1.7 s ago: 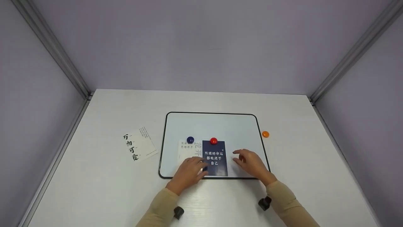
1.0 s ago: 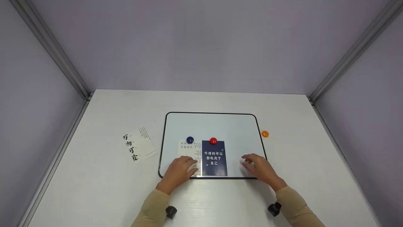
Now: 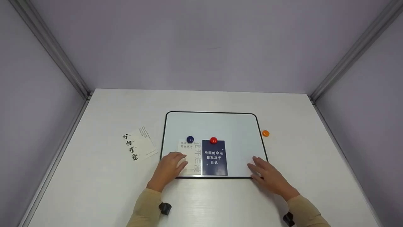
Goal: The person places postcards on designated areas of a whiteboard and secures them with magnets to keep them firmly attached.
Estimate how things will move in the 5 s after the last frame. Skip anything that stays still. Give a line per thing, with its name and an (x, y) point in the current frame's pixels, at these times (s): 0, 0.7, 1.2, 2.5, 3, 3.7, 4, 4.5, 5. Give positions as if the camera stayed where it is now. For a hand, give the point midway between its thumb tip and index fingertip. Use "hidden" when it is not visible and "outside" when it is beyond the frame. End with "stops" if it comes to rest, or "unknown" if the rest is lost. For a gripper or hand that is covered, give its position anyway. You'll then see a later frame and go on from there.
left hand: (187, 158) (178, 154) (166, 151) (138, 153) (138, 154) (139, 156) (137, 153) stops

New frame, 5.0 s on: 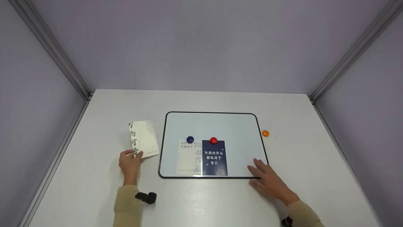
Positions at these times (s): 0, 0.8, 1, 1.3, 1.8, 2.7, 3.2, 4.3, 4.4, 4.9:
cream postcard with bold black calligraphy: (144, 139) (146, 137) (147, 137) (149, 135) (152, 134) (162, 134) (168, 136) (182, 137) (182, 138) (186, 139)
left hand: (139, 151) (141, 150) (143, 149) (145, 148) (150, 146) (159, 146) (165, 148) (177, 149) (178, 149) (181, 150)

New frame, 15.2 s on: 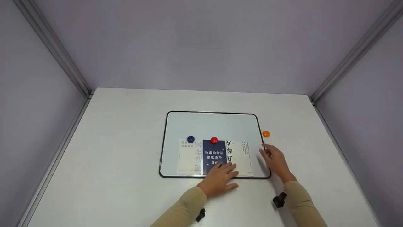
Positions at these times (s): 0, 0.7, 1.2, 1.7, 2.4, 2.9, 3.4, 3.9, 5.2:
round orange magnet: (266, 134) (266, 134) (266, 134) (266, 134) (266, 134) (266, 134) (266, 135) (266, 134) (258, 135)
right hand: (260, 147) (265, 141) (267, 138) (269, 135) (267, 133) (266, 133) (266, 134) (266, 133) (257, 134)

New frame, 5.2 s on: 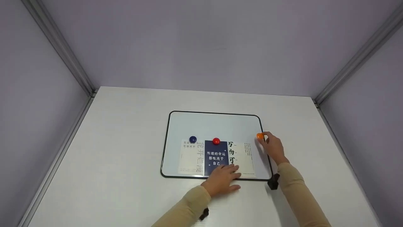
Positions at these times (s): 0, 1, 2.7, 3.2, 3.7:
round orange magnet: (260, 136) (253, 137) (241, 139) (240, 141) (239, 142)
right hand: (260, 135) (253, 136) (241, 138) (240, 140) (239, 141)

